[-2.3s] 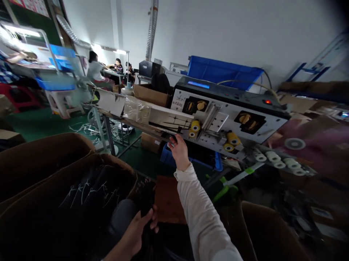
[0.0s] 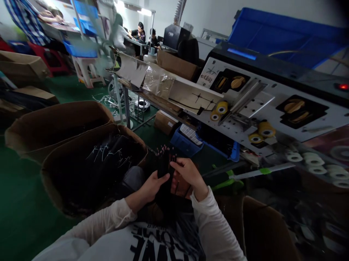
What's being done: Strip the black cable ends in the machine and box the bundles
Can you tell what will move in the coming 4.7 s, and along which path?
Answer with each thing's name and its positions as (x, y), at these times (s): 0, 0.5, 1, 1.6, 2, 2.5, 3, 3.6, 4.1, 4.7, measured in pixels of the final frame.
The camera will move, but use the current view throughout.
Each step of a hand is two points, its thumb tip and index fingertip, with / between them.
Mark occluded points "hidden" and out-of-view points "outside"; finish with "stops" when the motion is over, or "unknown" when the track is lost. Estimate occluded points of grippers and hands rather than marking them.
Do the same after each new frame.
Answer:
bundle of black cables: (164, 178) (164, 177) (165, 178) (164, 176) (160, 173) (156, 173) (154, 172) (165, 172) (168, 176) (216, 139)
cut black cable: (174, 171) (177, 178) hidden hidden hidden hidden hidden hidden hidden hidden
cut black cable: hidden hidden hidden hidden (186, 105) (185, 104) (188, 107) (174, 177) hidden hidden
left hand: (171, 174)/(172, 174) (171, 173)/(171, 174) (172, 176)/(172, 176) (170, 179)/(172, 177) (166, 178)/(168, 178) (163, 176)/(165, 176) (161, 175)/(163, 174) (171, 172)/(172, 169) (174, 176)/(175, 176) (232, 146)/(234, 143)
right hand: (171, 162)/(173, 170) (169, 162)/(173, 170) (171, 154)/(171, 153) (171, 156)/(168, 145) (198, 117)/(197, 115) (204, 109)/(201, 108) (203, 115)/(199, 111) (173, 158)/(172, 156) (176, 158)/(174, 143) (221, 174)/(219, 156)

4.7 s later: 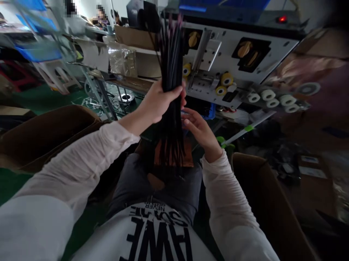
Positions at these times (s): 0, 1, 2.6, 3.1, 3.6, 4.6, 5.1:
bundle of black cables: (172, 91) (199, 97) (125, 120) (156, 164) (157, 162) (143, 146) (137, 147)
cut black cable: hidden hidden hidden (158, 76) (158, 76) (154, 77) (151, 78)
right hand: (185, 121)/(185, 109) (163, 142)/(163, 137) (181, 149)/(178, 144) (181, 161)/(181, 164) (176, 142)/(175, 124) (169, 78)/(169, 80) (174, 83)/(171, 84)

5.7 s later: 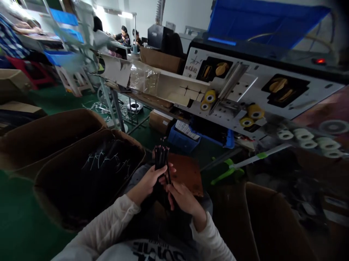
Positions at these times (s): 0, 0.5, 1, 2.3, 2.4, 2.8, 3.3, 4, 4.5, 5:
bundle of black cables: (160, 173) (135, 164) (98, 153) (168, 187) (170, 187) (170, 187) (172, 187) (187, 122) (205, 127) (213, 125)
cut black cable: (169, 178) (171, 209) (201, 222) (177, 179) hidden hidden hidden hidden hidden hidden
left hand: (168, 167)/(171, 165) (143, 142)/(141, 145) (85, 131)/(98, 133) (178, 186)/(179, 185) (178, 187)/(179, 187) (178, 190)/(180, 191) (181, 188)/(181, 189) (207, 119)/(204, 123) (243, 78)/(247, 79) unknown
right hand: (167, 183)/(166, 192) (173, 201)/(174, 209) (219, 203)/(215, 210) (177, 169)/(177, 162) (178, 168)/(179, 157) (177, 170)/(178, 156) (180, 169)/(181, 156) (169, 167)/(176, 143) (169, 159)/(173, 149) (176, 164)/(177, 164)

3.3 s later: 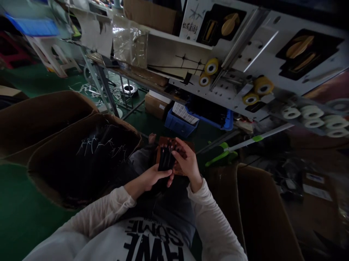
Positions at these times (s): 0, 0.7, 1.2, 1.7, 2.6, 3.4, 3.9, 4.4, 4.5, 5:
bundle of black cables: (165, 170) (179, 92) (202, 104) (212, 104) (209, 91) (125, 124) (146, 182) (159, 186) (160, 173) (172, 112)
left hand: (174, 171)/(174, 172) (205, 87)/(200, 93) (262, 19)/(269, 18) unknown
right hand: (174, 152)/(175, 139) (159, 150)/(167, 123) (162, 142)/(167, 132) (171, 148)/(172, 148) (182, 148)/(181, 149) unknown

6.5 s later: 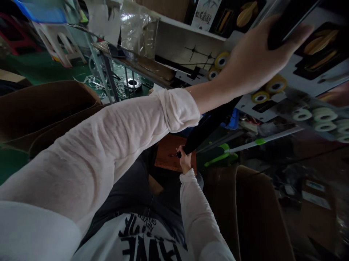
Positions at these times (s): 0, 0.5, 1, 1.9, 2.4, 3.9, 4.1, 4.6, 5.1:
bundle of black cables: (224, 109) (121, 157) (140, 184) (157, 166) (157, 166) (162, 166) stops
right hand: (181, 146)/(180, 149) (183, 178)/(181, 174) (168, 178)/(167, 174) (177, 148)/(179, 138) (175, 148)/(176, 140) (179, 146)/(179, 145) (178, 147)/(178, 146) (179, 149)/(176, 149) (179, 149)/(175, 150)

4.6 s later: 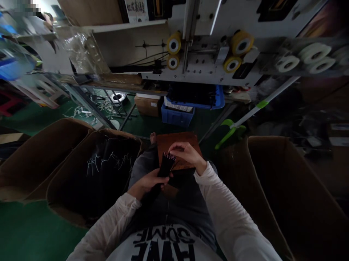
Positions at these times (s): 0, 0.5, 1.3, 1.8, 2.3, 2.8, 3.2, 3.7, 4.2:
bundle of black cables: (161, 175) (162, 176) (159, 177) (158, 176) (158, 176) (148, 165) (153, 91) (178, 95) (156, 70)
left hand: (170, 179)/(172, 177) (170, 180)/(172, 177) (167, 178)/(169, 176) (166, 177)/(168, 175) (166, 178)/(168, 175) (159, 156)/(157, 158) unknown
right hand: (171, 152)/(169, 152) (170, 153)/(167, 154) (171, 158)/(168, 152) (171, 162)/(167, 149) (167, 161)/(163, 152) (156, 169)/(156, 152) (130, 162)/(132, 154) (159, 149)/(161, 147) (180, 142)/(180, 143)

